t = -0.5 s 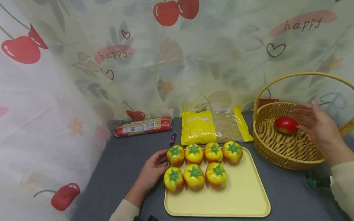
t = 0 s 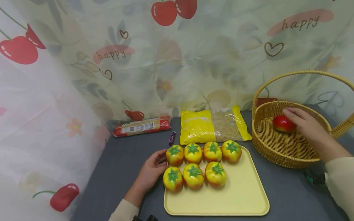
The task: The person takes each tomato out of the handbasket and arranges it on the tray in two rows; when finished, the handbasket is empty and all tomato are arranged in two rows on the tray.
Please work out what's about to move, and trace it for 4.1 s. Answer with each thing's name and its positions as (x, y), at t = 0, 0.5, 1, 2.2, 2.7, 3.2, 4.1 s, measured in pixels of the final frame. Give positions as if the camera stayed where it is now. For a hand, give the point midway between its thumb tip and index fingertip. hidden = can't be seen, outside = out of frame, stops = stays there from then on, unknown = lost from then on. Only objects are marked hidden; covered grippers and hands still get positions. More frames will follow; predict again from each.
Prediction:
red and yellow tomato: (284, 124) (283, 126) (282, 125) (277, 117) (266, 130) (254, 151) (241, 172)
right hand: (282, 110) (274, 125) (273, 117) (270, 114) (262, 129) (249, 147) (235, 168)

